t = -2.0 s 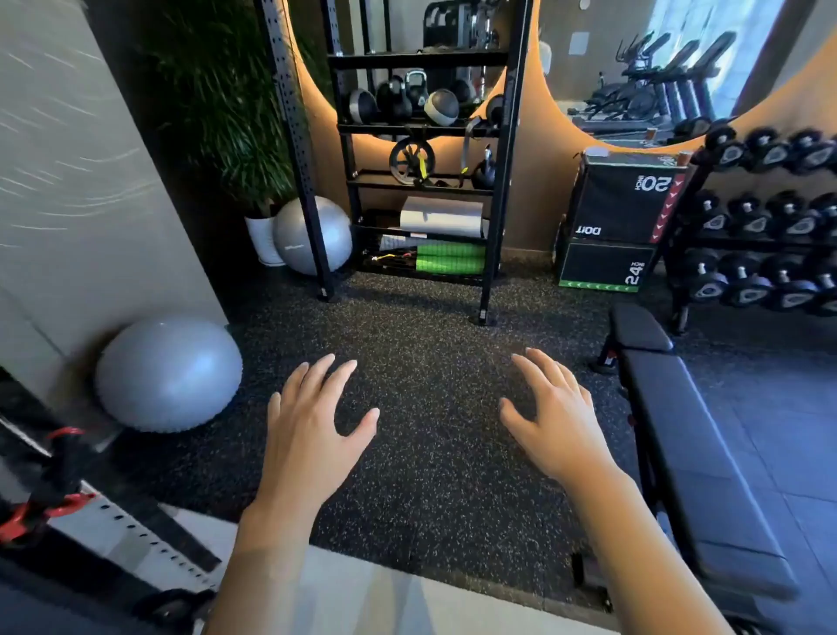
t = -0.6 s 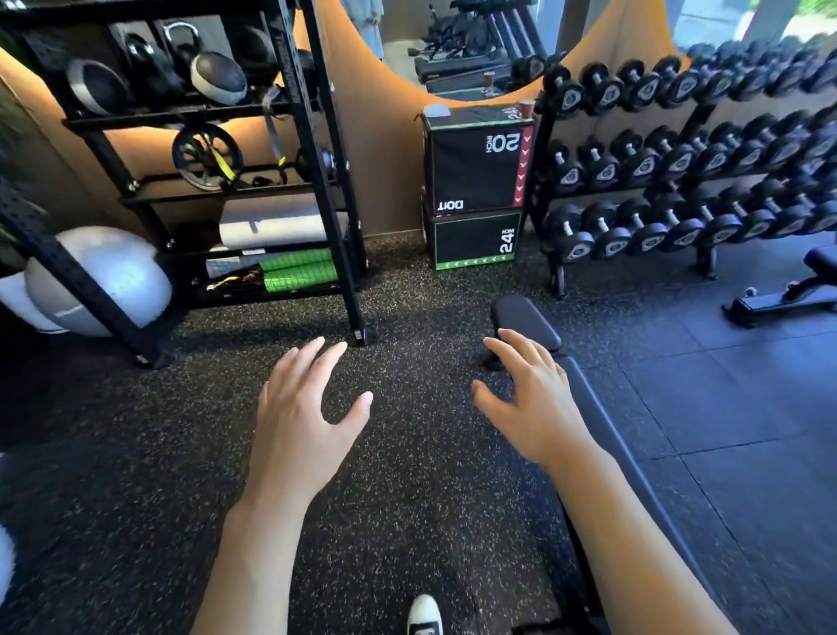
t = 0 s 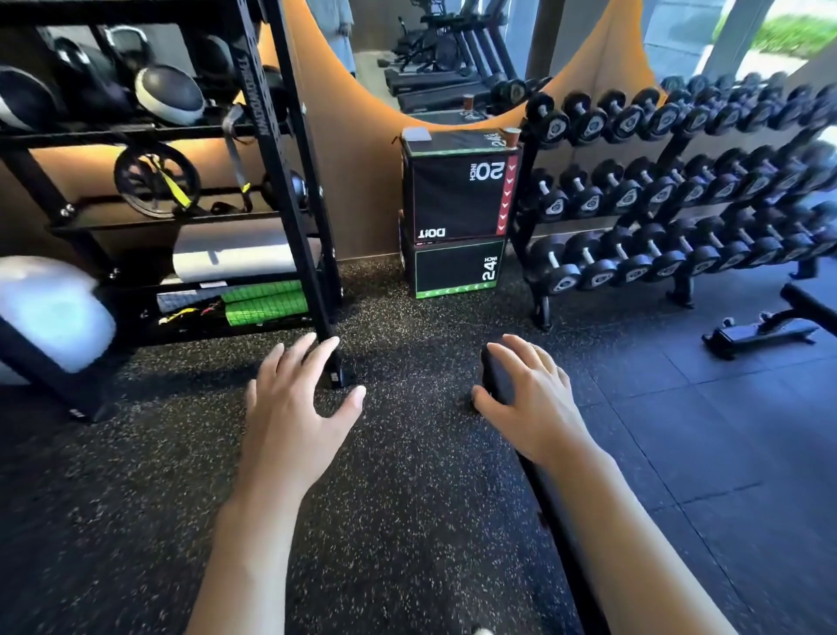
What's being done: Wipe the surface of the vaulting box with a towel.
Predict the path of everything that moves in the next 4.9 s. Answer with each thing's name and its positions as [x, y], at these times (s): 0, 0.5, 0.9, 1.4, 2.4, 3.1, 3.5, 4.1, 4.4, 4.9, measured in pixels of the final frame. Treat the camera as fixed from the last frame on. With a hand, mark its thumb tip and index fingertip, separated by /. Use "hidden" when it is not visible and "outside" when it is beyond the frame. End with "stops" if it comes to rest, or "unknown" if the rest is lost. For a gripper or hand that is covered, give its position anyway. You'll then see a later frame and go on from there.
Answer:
left hand: [360, 386]/[332, 335] [406, 266]/[388, 235] [427, 220]/[410, 197] [398, 175]/[388, 160] [394, 135]/[387, 129] [397, 122]/[392, 115] [390, 112]/[387, 104] [403, 103]/[400, 99] [409, 102]/[406, 98] [412, 117]/[410, 118]
right hand: [475, 386]/[491, 342] [480, 281]/[489, 257] [485, 233]/[493, 214] [446, 186]/[458, 172] [433, 142]/[440, 139] [429, 129]/[434, 123] [419, 117]/[425, 112] [425, 112]/[430, 108] [430, 108]/[434, 106] [422, 120]/[424, 118]

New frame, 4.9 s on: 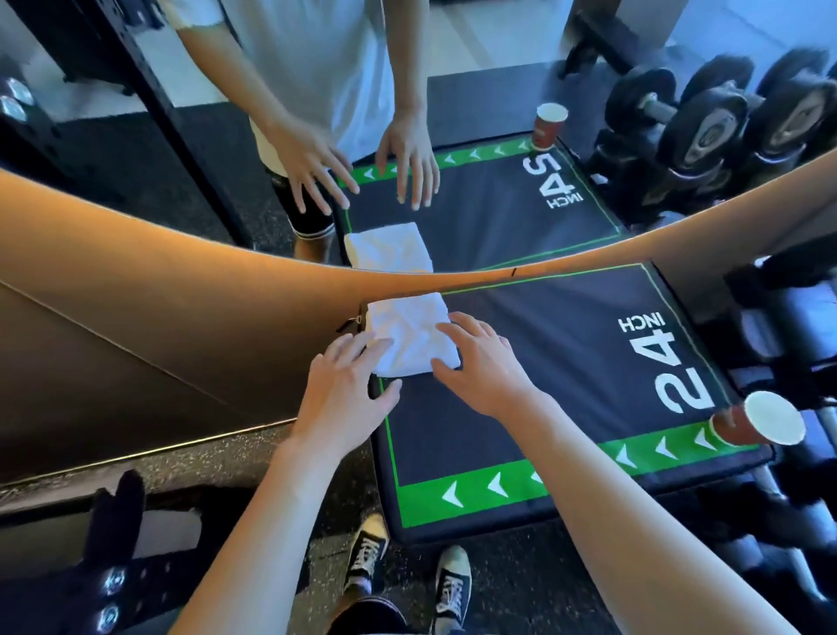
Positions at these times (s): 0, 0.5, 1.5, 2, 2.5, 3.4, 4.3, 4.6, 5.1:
white towel: [411, 334] [404, 327] [482, 417] [475, 430] [468, 446] [450, 450] [450, 458] [456, 455] [517, 456]
left hand: [396, 379]/[387, 346] [404, 383]/[405, 354] [427, 446]/[445, 432] [415, 446]/[431, 427] [420, 435]/[437, 413] [411, 437]/[430, 418] [407, 440]/[426, 419] [409, 441]/[428, 420] [454, 435]/[477, 419]
right hand: [435, 358]/[440, 325] [418, 358]/[417, 335] [455, 465]/[465, 405] [453, 458]/[464, 416] [457, 438]/[485, 431] [440, 461]/[460, 438] [439, 465]/[453, 439] [451, 448]/[468, 442] [527, 442]/[544, 458]

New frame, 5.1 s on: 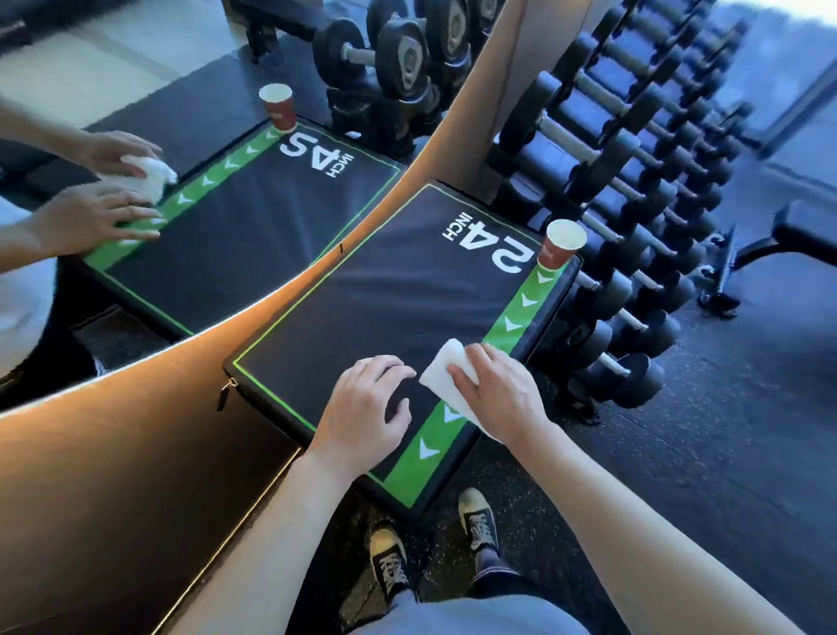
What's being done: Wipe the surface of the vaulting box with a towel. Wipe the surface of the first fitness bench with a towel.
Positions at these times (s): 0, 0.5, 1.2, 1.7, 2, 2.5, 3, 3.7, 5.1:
white towel: [455, 380] [593, 429] outside outside outside outside outside outside outside
left hand: [401, 402]/[409, 376] [530, 427]/[543, 402] outside outside outside outside outside outside outside
right hand: [455, 364]/[473, 366] [603, 417]/[616, 420] outside outside outside outside outside outside outside

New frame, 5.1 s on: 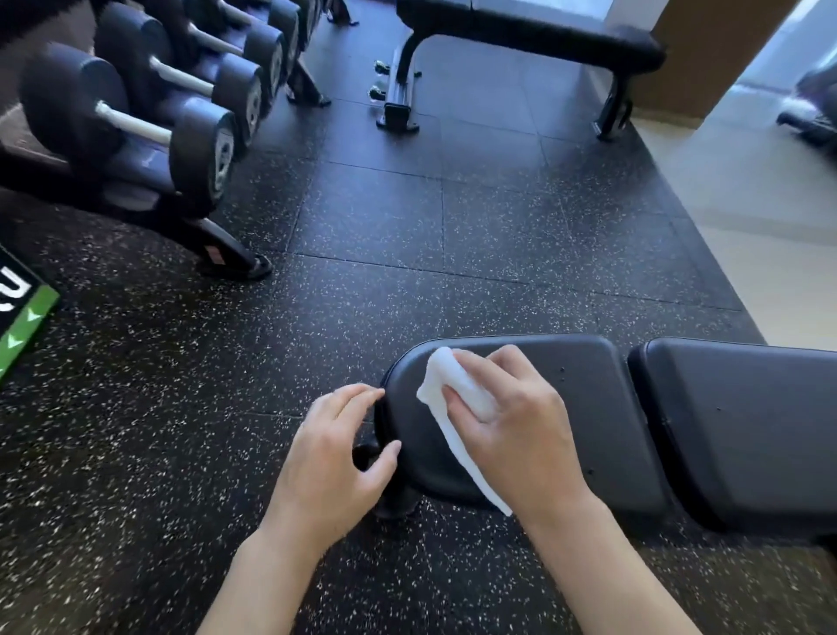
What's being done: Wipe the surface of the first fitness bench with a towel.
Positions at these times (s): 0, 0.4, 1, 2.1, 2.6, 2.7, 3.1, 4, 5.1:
white towel: [456, 403] [409, 387] [425, 364] [407, 474] [401, 406] [414, 444] [436, 412] [496, 357] [451, 409]
left hand: [394, 450]/[384, 395] [391, 448]/[386, 400] [386, 456]/[375, 415] [371, 447]/[372, 419] [360, 411]/[363, 396] [358, 417]/[362, 394] [385, 425]/[391, 391] [409, 421]/[410, 378] [402, 427]/[404, 388]
right hand: [449, 390]/[448, 362] [401, 370]/[405, 363] [418, 345]/[432, 356] [405, 452]/[411, 457] [403, 393]/[419, 401] [413, 434]/[435, 449] [434, 390]/[446, 399] [493, 337]/[497, 347] [451, 395]/[461, 400]

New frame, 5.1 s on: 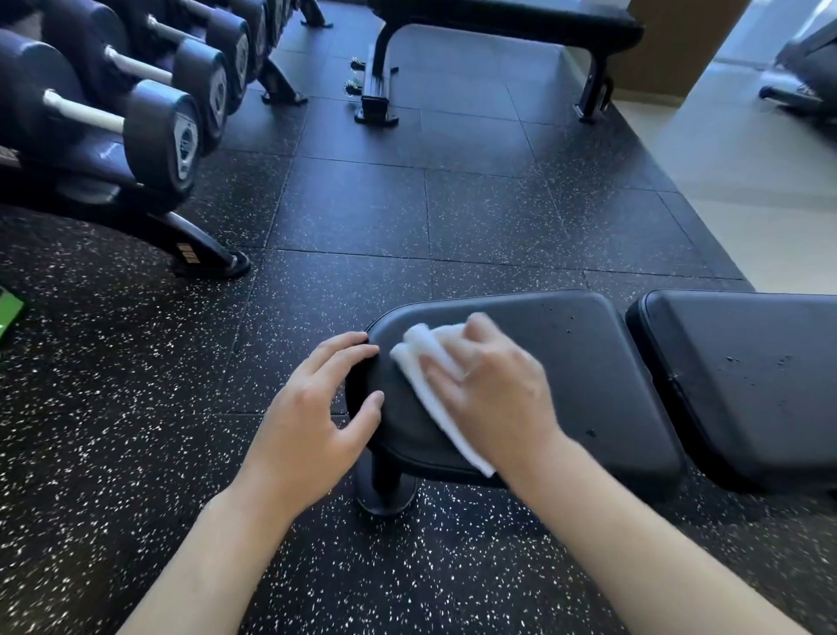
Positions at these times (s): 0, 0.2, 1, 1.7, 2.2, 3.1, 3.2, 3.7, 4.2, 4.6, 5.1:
white towel: [432, 369] [487, 354] [459, 405] [552, 332] [526, 329] [641, 437] [617, 385] [600, 377] [565, 321] [569, 348] [512, 353]
left hand: [377, 395]/[378, 352] [377, 396]/[379, 354] [412, 384]/[429, 359] [426, 385]/[431, 355] [444, 398]/[449, 372] [528, 427]/[536, 407] [530, 425]/[537, 402] [522, 428]/[534, 406] [523, 432]/[538, 415] [481, 401]/[498, 391] [461, 397]/[477, 397]
right hand: [429, 351]/[442, 359] [481, 336]/[492, 347] [448, 385]/[469, 402] [551, 313]/[559, 320] [523, 311]/[527, 317] [635, 421]/[632, 420] [613, 372]/[615, 378] [596, 366]/[597, 365] [563, 307]/[581, 310] [566, 333]/[590, 339] [497, 370]/[514, 344]

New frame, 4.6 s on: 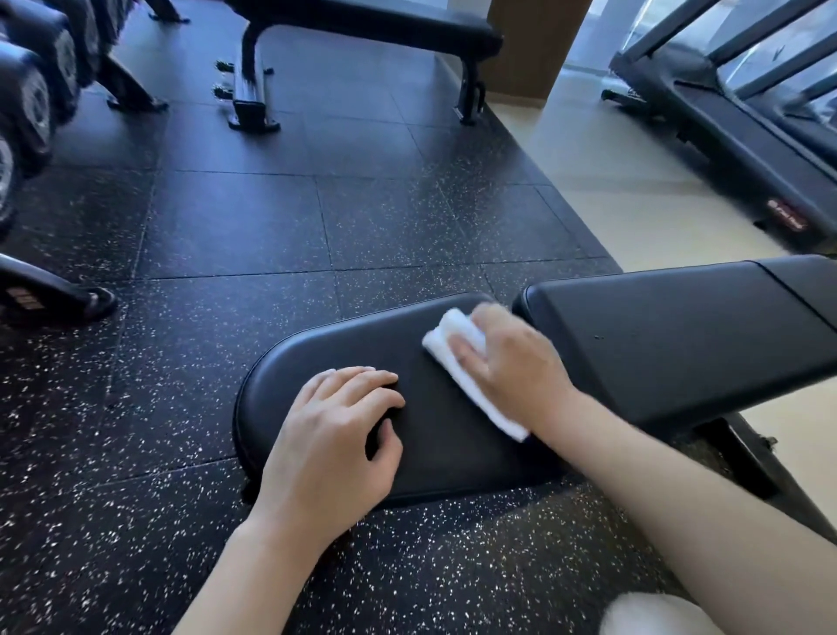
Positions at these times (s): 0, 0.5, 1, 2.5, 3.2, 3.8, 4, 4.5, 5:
white towel: [463, 352] [409, 368] [400, 371] [434, 357] [378, 329] [381, 420] [487, 428] [294, 453] [453, 448]
left hand: [382, 424]/[399, 409] [361, 425]/[377, 421] [348, 423]/[364, 424] [266, 437]/[250, 423] [341, 424]/[346, 397] [317, 420]/[324, 402] [311, 422]/[322, 412] [254, 411]/[273, 386] [284, 425]/[289, 388]
right hand: [458, 339]/[480, 340] [395, 389]/[411, 358] [393, 359]/[420, 362] [418, 346]/[446, 349] [370, 322]/[399, 328] [366, 405]/[399, 410] [472, 414]/[487, 408] [275, 436]/[312, 434] [440, 436]/[454, 434]

